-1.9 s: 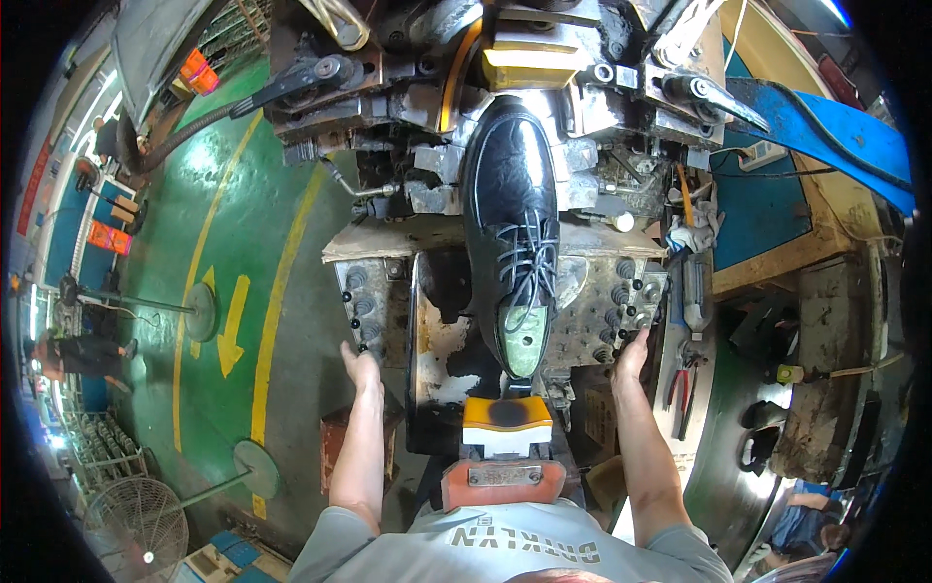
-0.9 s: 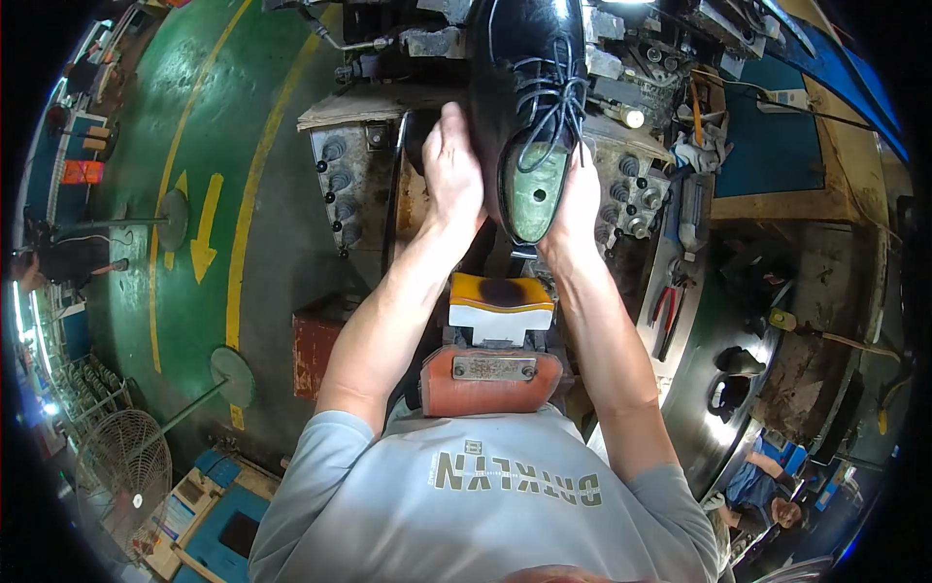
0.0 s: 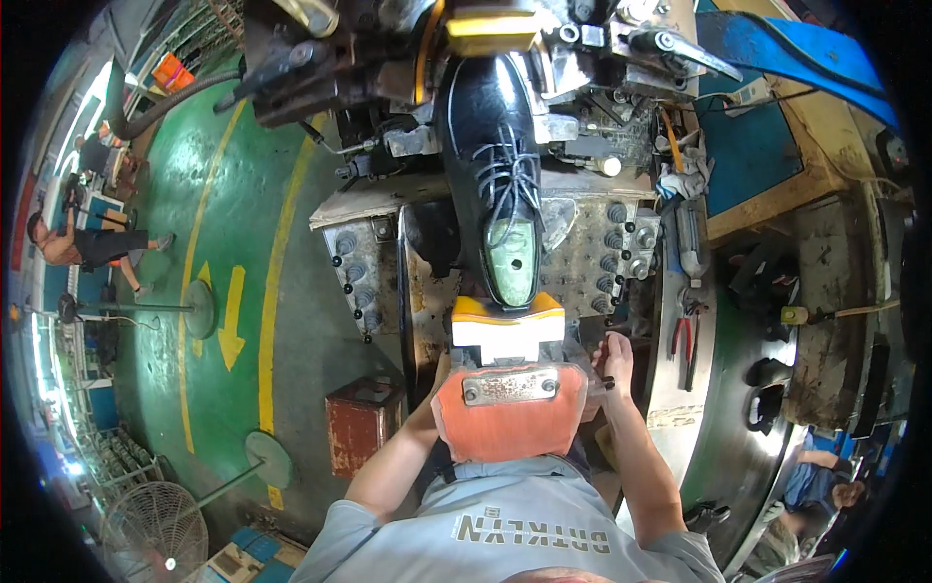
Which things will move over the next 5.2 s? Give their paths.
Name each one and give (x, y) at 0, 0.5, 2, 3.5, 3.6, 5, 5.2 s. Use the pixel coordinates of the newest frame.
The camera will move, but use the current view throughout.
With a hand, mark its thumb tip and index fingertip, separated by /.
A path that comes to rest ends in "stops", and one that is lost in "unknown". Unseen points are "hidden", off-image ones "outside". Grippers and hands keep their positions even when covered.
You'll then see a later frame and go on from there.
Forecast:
black lace-up shoe upper: hidden hidden (735, 473) (708, 464) (717, 461) (692, 486) (686, 473)
olive green shoe last: hidden hidden (803, 412) (690, 457) (697, 459) (685, 535) (674, 529)
left hand: (471, 360)/(487, 365) (496, 424)/(500, 427) (732, 472)/(732, 460) (708, 466)/(706, 458) (710, 468)/(708, 462) (690, 466)/(680, 478) (679, 451)/(661, 468)
right hand: (612, 334)/(605, 332) (600, 400)/(594, 400) (754, 448)/(749, 451) (695, 455)/(691, 451) (707, 460)/(700, 452) (735, 443)/(727, 441) (736, 410)/(723, 405)

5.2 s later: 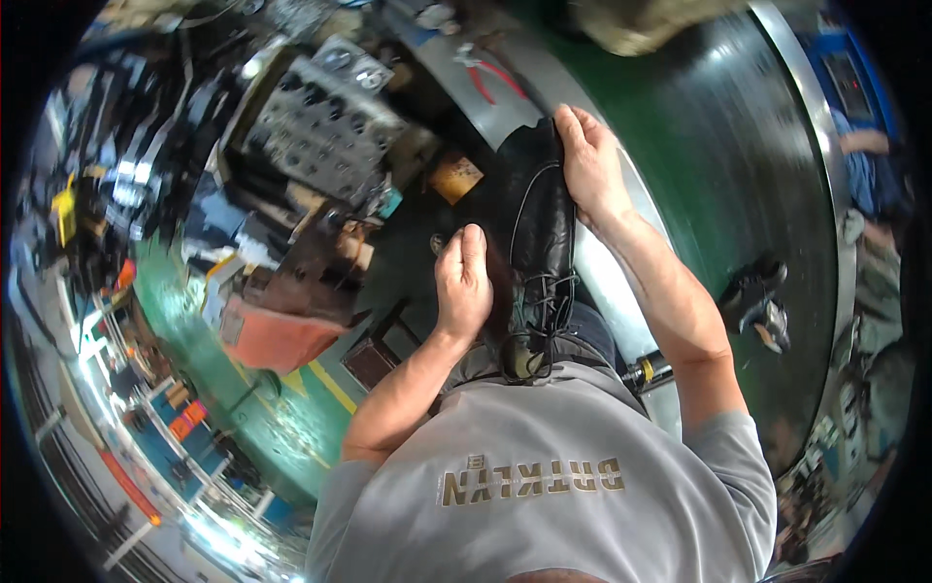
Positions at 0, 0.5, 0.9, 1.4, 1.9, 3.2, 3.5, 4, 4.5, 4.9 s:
black lace-up shoe upper: (534, 245) (236, 265) (178, 234) (169, 190) (171, 186) (176, 185) (183, 189) (238, 149) stops
olive green shoe last: (524, 354) (248, 391) (184, 311) (168, 246) (174, 243) (183, 238) (195, 239) (272, 203) stops
left hand: (472, 227)/(479, 260) (196, 299)/(219, 307) (147, 272)/(155, 262) (139, 226)/(150, 221) (142, 225)/(152, 215) (165, 231)/(177, 205) (168, 238)/(180, 215) (216, 280)/(218, 273) (239, 289)/(235, 295) (263, 288)/(250, 290)
right hand: (558, 106)/(538, 114) (171, 153)/(180, 181) (161, 191)/(164, 206) (155, 163)/(155, 173) (160, 160)/(160, 172) (150, 168)/(158, 180) (171, 161)/(176, 168) (350, 59)/(368, 64) (353, 64)/(362, 76) (382, 88)/(394, 101)

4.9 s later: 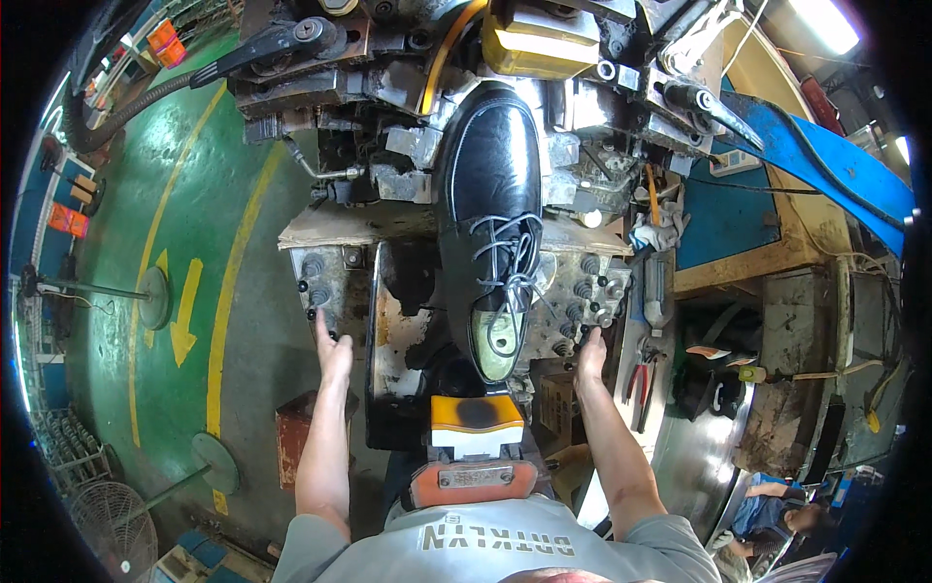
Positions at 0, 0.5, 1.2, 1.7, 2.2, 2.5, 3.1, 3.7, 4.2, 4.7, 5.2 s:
black lace-up shoe upper: (491, 230) (491, 230) (489, 230) (501, 247) (501, 247) (501, 247) (583, 516) (681, 490) stops
olive green shoe last: (498, 340) (498, 340) (492, 334) (687, 527) stops
black Chelsea boot on last: hidden hidden hidden hidden (598, 550) (598, 550) (598, 550) (598, 550) (600, 549) (590, 581) outside
crumpled white paper scrap: hidden hidden hidden hidden hidden (612, 522) (612, 522) (612, 522) (612, 522) (611, 579) outside
left hand: (336, 333)/(311, 312) (310, 310)/(281, 295) (517, 375)/(434, 262) (436, 360)/(421, 316) (376, 416)/(370, 410) (343, 389)/(339, 389) (573, 497)/(567, 493) (634, 505)/(626, 507) (599, 517)/(591, 515) (595, 522)/(587, 520) (607, 561)/(598, 558)
right hand: (600, 327)/(586, 333) (597, 309)/(582, 300) (548, 230)/(501, 228) (567, 311)/(550, 302) (541, 476)/(531, 474) (541, 506)/(532, 501) (578, 550)/(571, 544) outside/(576, 579) (586, 563)/(601, 570) outside/(584, 581) outside

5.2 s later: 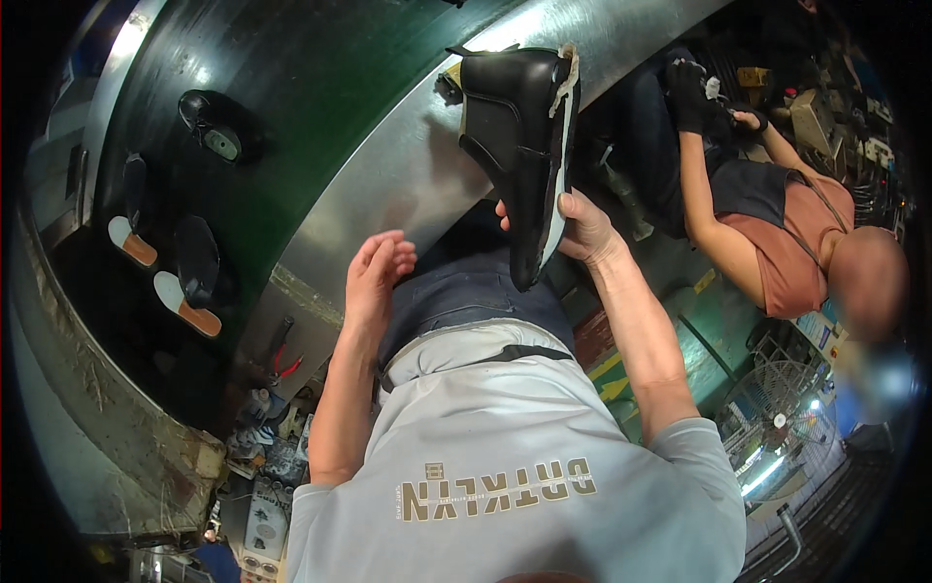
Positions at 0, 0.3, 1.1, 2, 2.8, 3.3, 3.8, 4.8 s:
black Chelsea boot on last: (527, 153) (517, 158) (427, 246) (445, 180) (436, 197) (430, 204) (432, 205) (338, 207)
crumpled white paper scrap: (565, 79) (566, 61) hidden hidden hidden hidden hidden (410, 326)
left hand: (389, 239)/(401, 235) (422, 202)/(435, 195) (395, 283)/(374, 230) (412, 291)/(368, 257) (389, 330)/(339, 281) (384, 342)/(333, 292) (381, 332)/(372, 299) (294, 273)/(330, 238)
right hand: (570, 199)/(508, 190) (572, 181)/(497, 184) (482, 226)/(444, 186) (474, 201)/(456, 169) (533, 110)/(508, 92) (526, 77)/(497, 64) (546, 65)/(463, 81) (448, 91)/(370, 104)

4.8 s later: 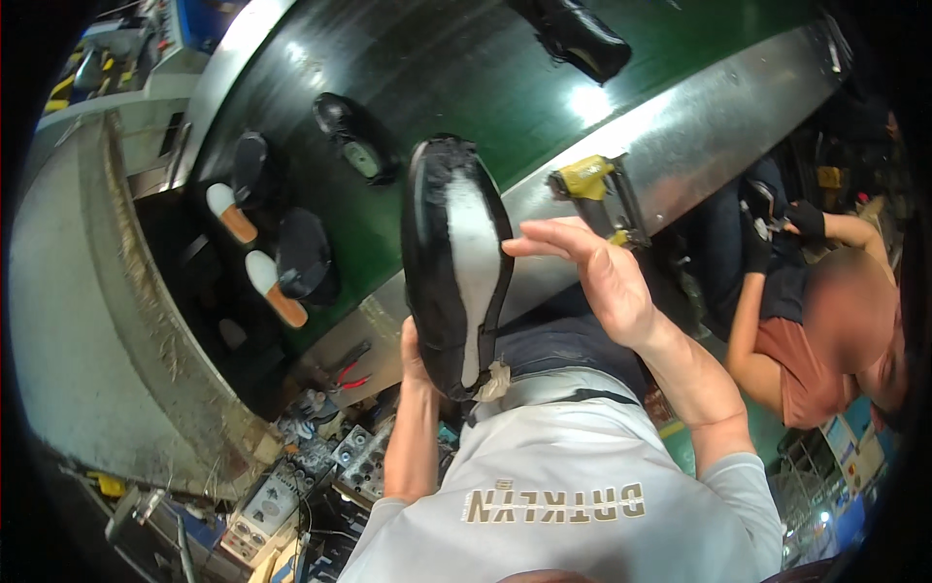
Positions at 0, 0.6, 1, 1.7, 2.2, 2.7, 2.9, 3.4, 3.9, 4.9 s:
black Chelsea boot on last: (457, 265) (414, 314) (424, 310) (491, 245) (473, 231) (440, 235) (437, 241) (473, 259) (477, 265) (526, 231)
crumpled white paper scrap: (494, 382) (446, 431) (444, 431) (524, 337) (501, 319) (456, 111) stops
left hand: (412, 319)/(447, 294) (419, 337)/(472, 335) (440, 348)/(481, 352) (443, 289)/(481, 270) (431, 274)/(463, 258) (421, 283)/(440, 265) (430, 297)/(447, 280) (447, 301)/(480, 280) (476, 286)/(511, 269) (457, 285)/(487, 249)
right hand: (607, 247)/(536, 223) (457, 249)/(444, 229) (481, 224)/(466, 212) (552, 268)/(543, 263) (517, 319)/(515, 318) (592, 121)/(585, 129) (547, 201)/(541, 204) (476, 254)/(466, 227) (476, 326)/(474, 243) (543, 186)/(538, 176)

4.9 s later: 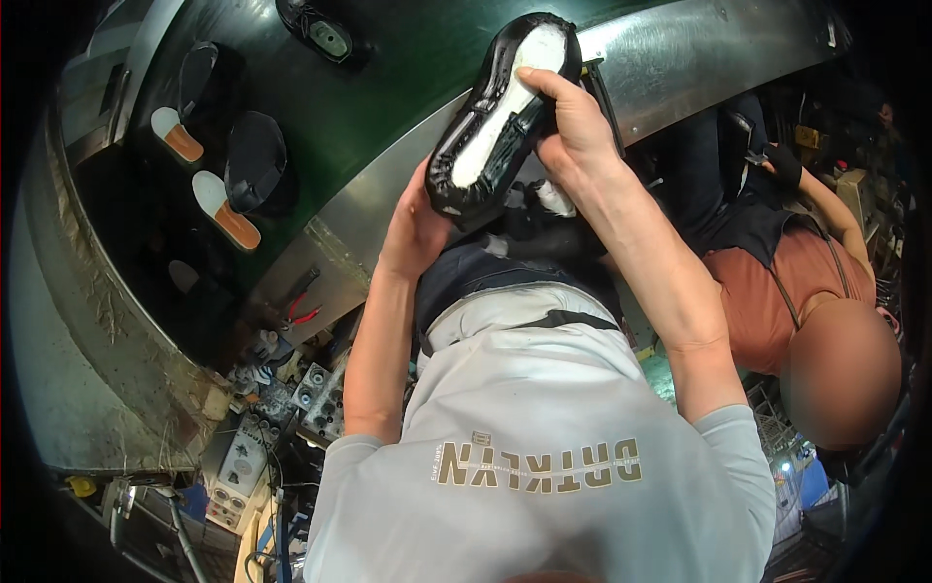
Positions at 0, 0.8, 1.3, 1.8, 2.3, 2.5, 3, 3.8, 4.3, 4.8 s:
black Chelsea boot on last: (501, 120) (461, 132) (465, 138) (482, 144) (491, 158) (483, 162) (485, 164) (474, 112) (545, 98) (545, 104)
left hand: (418, 180)/(452, 145) (457, 188)/(438, 152) (451, 203)/(424, 137) (475, 220)/(436, 151) (476, 227)/(447, 162) (472, 229)/(438, 175) (456, 249)/(424, 195) (422, 191)/(397, 152) (497, 101)/(498, 70) (500, 88)/(502, 75)
right hand: (523, 69)/(516, 62) (533, 75)/(506, 86) (521, 84)/(500, 85) (539, 92)/(507, 90) (548, 112)/(518, 105) (544, 117)/(513, 109) (529, 117)/(493, 109) (483, 164)/(504, 82) (554, 152)/(576, 85) (551, 160)/(570, 94)

